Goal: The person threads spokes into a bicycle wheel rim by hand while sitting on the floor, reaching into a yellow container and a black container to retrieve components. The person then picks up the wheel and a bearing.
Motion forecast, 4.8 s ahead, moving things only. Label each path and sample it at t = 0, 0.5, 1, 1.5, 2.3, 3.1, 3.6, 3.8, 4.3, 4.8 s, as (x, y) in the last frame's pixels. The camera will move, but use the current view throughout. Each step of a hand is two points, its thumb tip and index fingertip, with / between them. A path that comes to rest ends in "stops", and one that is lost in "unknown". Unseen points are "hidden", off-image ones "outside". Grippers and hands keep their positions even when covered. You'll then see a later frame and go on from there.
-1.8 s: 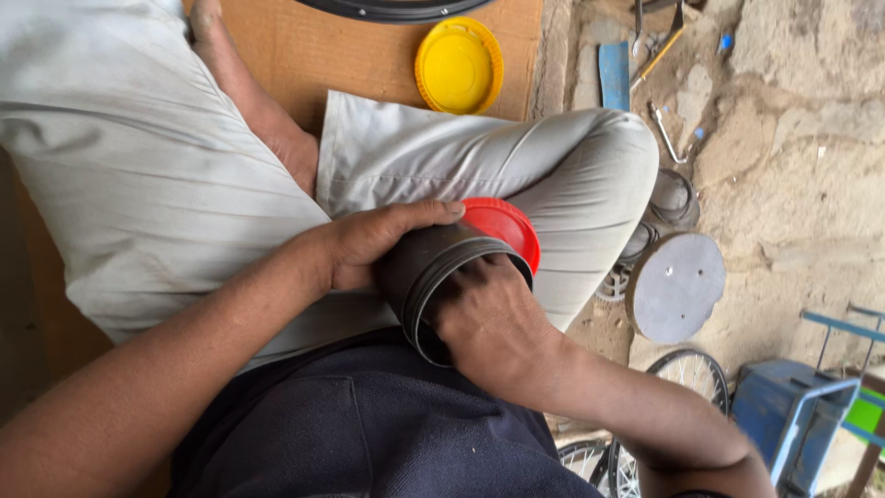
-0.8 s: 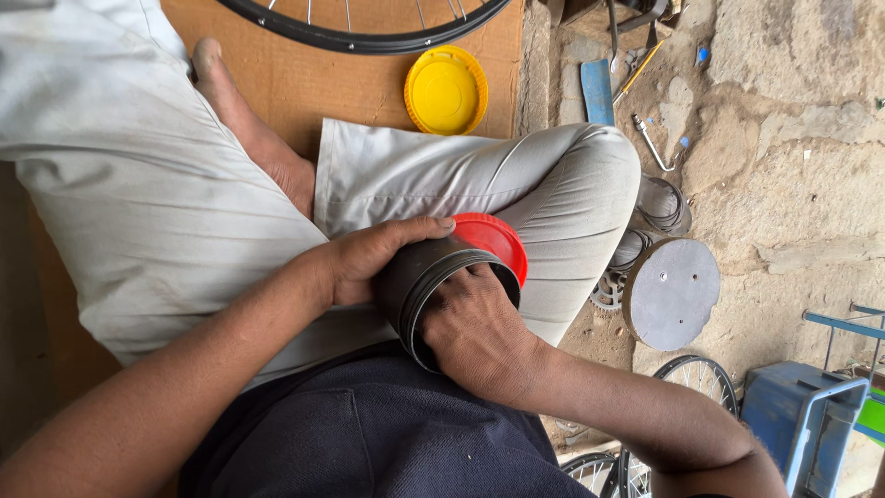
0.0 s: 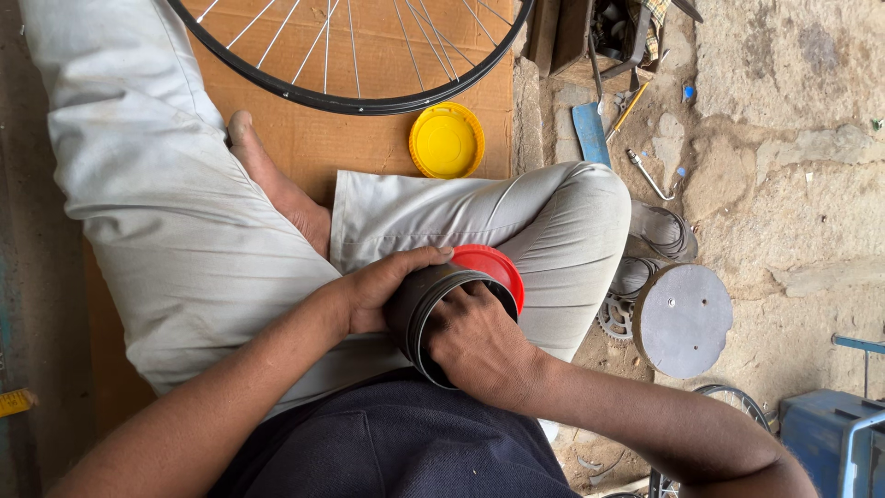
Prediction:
black plastic container: (445, 320) (450, 320) (453, 332) (419, 288) (434, 336) outside outside outside hidden hidden
red screw lid: (489, 275) (489, 275) (505, 283) (479, 288) (436, 344) outside outside hidden hidden hidden
black-rimmed spoked bicycle wheel: (353, 35) (353, 35) (353, 35) (353, 35) (353, 35) (353, 35) (353, 35) outside outside outside
left hand: (446, 253)/(466, 282) (445, 246)/(468, 282) (439, 249)/(456, 282) (411, 224)/(457, 243) (418, 313)/(413, 256) outside (313, 9)/(295, 8) (473, 50)/(435, 48) (429, 83)/(410, 85) (433, 57)/(428, 48)
right hand: (440, 349)/(429, 331) (509, 352)/(501, 339) (544, 287)/(530, 272) (464, 347)/(486, 303) (498, 303)/(462, 295) (491, 213)/(480, 210) (481, 123)/(491, 98) (460, 126)/(465, 97) (461, 117)/(465, 107) (447, 102)/(442, 95)

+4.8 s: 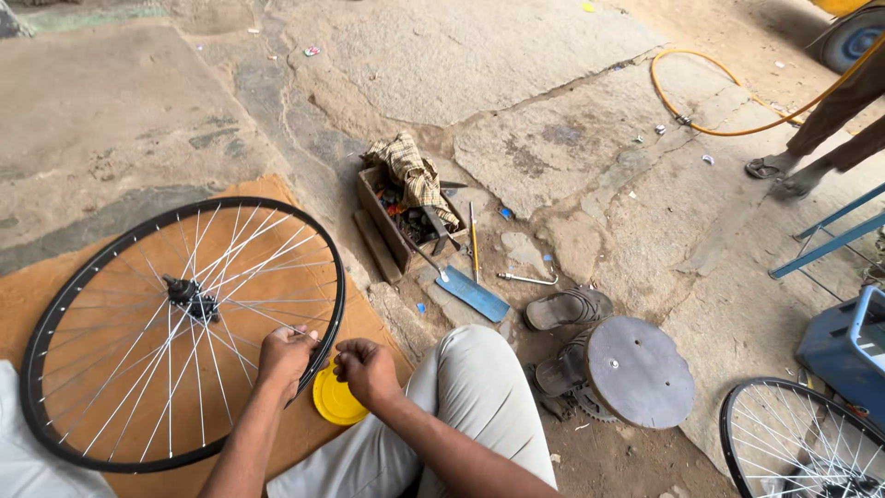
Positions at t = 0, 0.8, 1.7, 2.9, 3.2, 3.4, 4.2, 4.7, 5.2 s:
black-rimmed spoked bicycle wheel: (191, 315) (233, 313) (200, 306) (230, 305) (236, 306) (239, 305) (268, 297) stops
left hand: (314, 331)/(309, 327) (291, 352)/(284, 346) (285, 342)/(275, 334) (290, 351)/(290, 358) (288, 356)/(284, 371) (288, 359)/(285, 371) (280, 362)/(277, 375) (278, 363)/(275, 374) (268, 372)/(266, 386)
right hand: (342, 353)/(336, 351) (321, 355)/(321, 342) (301, 353)/(303, 350) (310, 361)/(311, 360) (309, 368)/(312, 361) (309, 369)/(310, 366) (305, 369)/(308, 368) (305, 368)/(307, 369) (310, 353)/(313, 346)

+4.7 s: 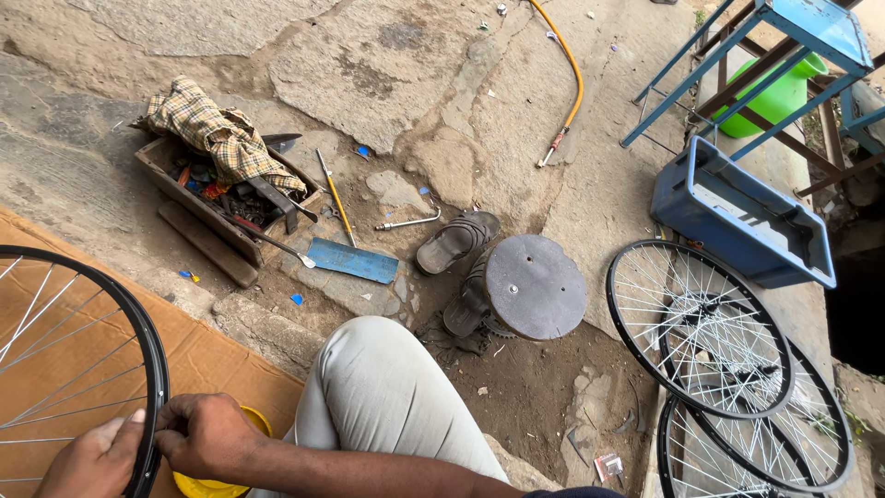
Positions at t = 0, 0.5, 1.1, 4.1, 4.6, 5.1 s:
black-rimmed spoked bicycle wheel: (48, 385) (46, 390) (13, 413) (124, 398) (125, 401) (47, 424)
left hand: (139, 423)/(144, 433) (130, 441)/(138, 452) (135, 449)/(145, 454) unknown
right hand: (160, 443)/(165, 439) (157, 424)/(161, 409) (161, 426)/(164, 420) (158, 459)/(164, 452) (162, 463)/(164, 457) (157, 450)/(164, 445)

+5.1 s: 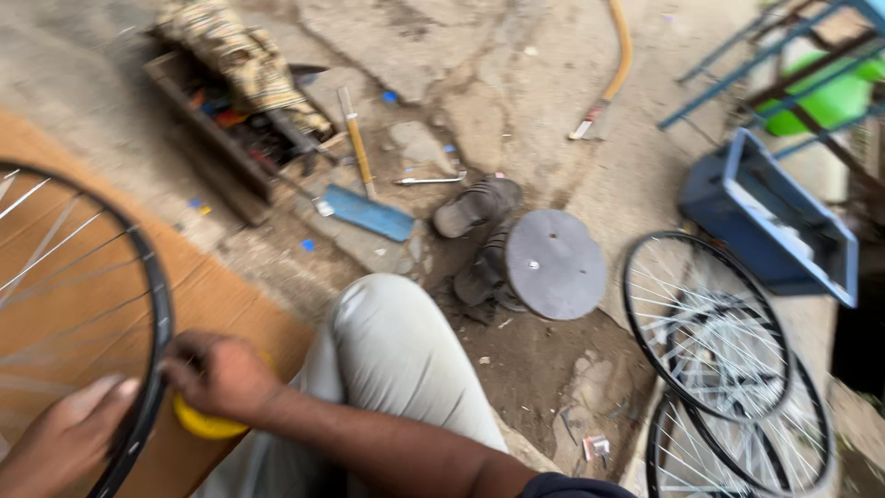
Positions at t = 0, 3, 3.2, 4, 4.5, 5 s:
black-rimmed spoked bicycle wheel: (55, 325) hidden hidden outside outside outside
round metal spoke wrench: hidden hidden hidden (86, 310) (110, 469) (135, 407)
right hand: (164, 371)/(170, 366) (301, 127)/(312, 125) (292, 127)/(296, 116) (85, 306)/(73, 306) (26, 456)/(54, 485) (47, 454)/(53, 461)

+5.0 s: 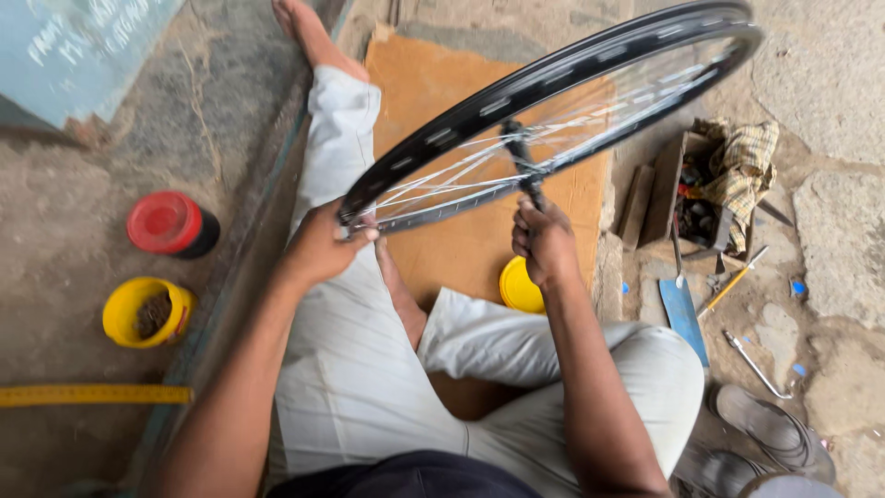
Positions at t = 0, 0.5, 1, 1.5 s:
black-rimmed spoked bicycle wheel: (526, 138) (537, 142) (575, 140) (606, 141)
round metal spoke wrench: (549, 224) (589, 216) (568, 195) (525, 123)
left hand: (378, 233)/(367, 195) (495, 196)/(522, 87) (454, 161)/(503, 81) (463, 160)/(509, 89)
right hand: (526, 199)/(523, 203) (592, 199)/(585, 198) (603, 197)/(582, 166) (502, 151)/(547, 114)

